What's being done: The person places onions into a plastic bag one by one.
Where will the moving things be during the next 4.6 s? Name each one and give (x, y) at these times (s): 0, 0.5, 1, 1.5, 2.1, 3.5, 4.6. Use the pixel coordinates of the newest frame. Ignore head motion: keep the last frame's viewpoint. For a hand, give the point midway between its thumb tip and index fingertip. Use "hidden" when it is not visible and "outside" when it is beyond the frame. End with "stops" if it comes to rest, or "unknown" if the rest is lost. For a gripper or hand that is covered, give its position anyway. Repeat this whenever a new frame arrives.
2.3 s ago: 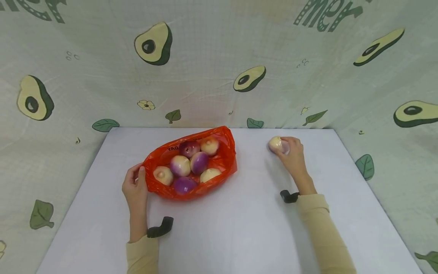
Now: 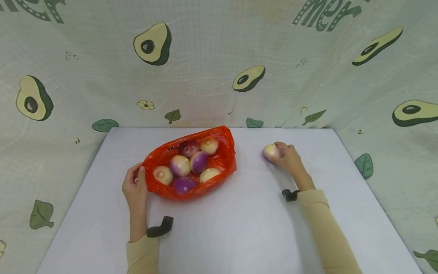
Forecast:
pale yellow and purple peeled onion: (272, 153) (267, 162) (264, 170) (260, 164) (234, 155) (211, 160) (216, 160)
right hand: (277, 151) (271, 162) (269, 170) (265, 165) (239, 157) (212, 163) (189, 183)

